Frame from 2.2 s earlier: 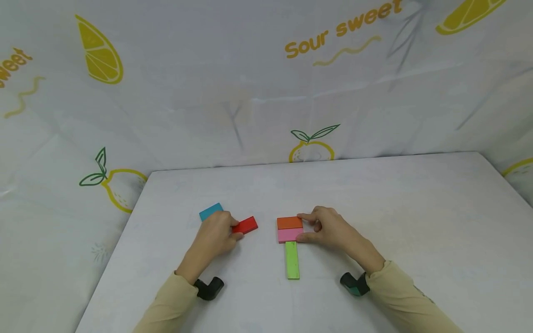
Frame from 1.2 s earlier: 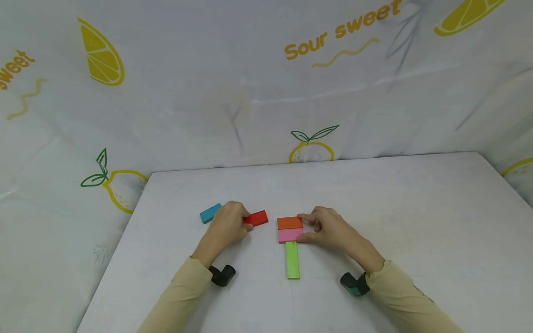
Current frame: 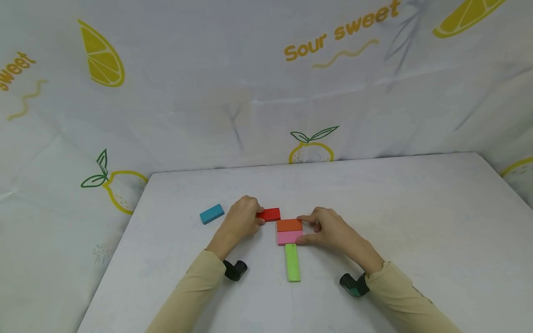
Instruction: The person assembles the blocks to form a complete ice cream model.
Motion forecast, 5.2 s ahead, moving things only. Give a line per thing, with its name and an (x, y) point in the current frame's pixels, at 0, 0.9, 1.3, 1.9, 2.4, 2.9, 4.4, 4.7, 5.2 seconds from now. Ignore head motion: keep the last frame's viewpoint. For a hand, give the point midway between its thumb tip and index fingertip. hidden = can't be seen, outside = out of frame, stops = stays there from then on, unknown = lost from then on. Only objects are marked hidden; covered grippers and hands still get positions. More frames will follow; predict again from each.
red rectangular block: (268, 215) (270, 216) (269, 216) (269, 216) (273, 216) (278, 214) (284, 214) stops
left hand: (270, 216) (270, 218) (270, 217) (271, 217) (274, 217) (279, 217) (283, 215) stops

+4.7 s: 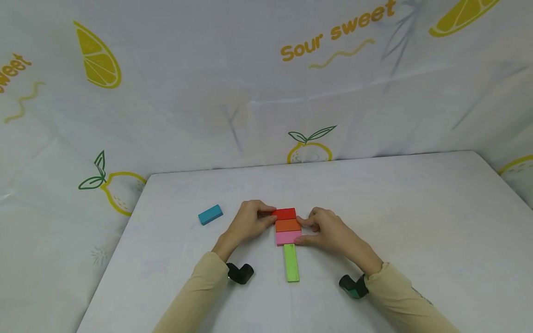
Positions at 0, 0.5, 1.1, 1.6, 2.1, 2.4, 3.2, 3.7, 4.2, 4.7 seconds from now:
left hand: (283, 215) (284, 214) (284, 215) (285, 214) (285, 215) (285, 215) (284, 214) (274, 217) (246, 212) (222, 215)
right hand: (303, 231) (303, 231) (303, 232) (304, 231) (303, 221) (303, 216) stops

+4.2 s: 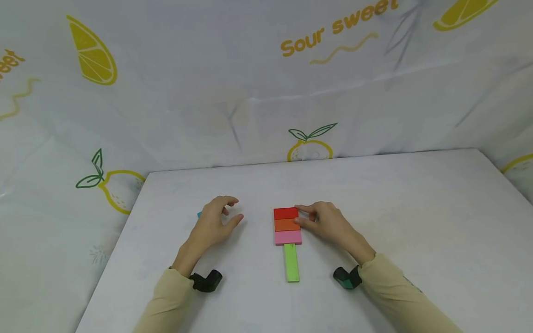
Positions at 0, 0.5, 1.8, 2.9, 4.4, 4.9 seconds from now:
blue rectangular block: (202, 214) (211, 213) (220, 209) (236, 207) (258, 203) (265, 204)
left hand: (245, 211) (222, 214) (218, 213) (235, 209) (257, 204) (265, 206)

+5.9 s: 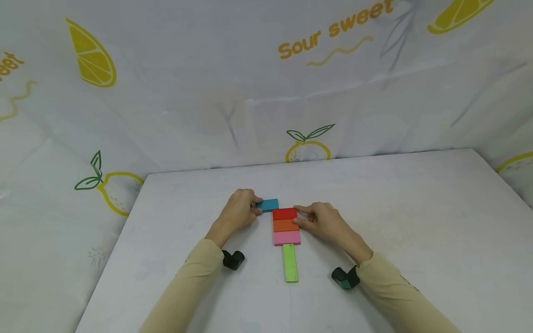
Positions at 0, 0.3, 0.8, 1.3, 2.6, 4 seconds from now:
blue rectangular block: (267, 205) (267, 206) (273, 206) (275, 205) (281, 205) (283, 205)
left hand: (267, 206) (267, 206) (274, 207) (277, 207) (279, 205) (281, 206)

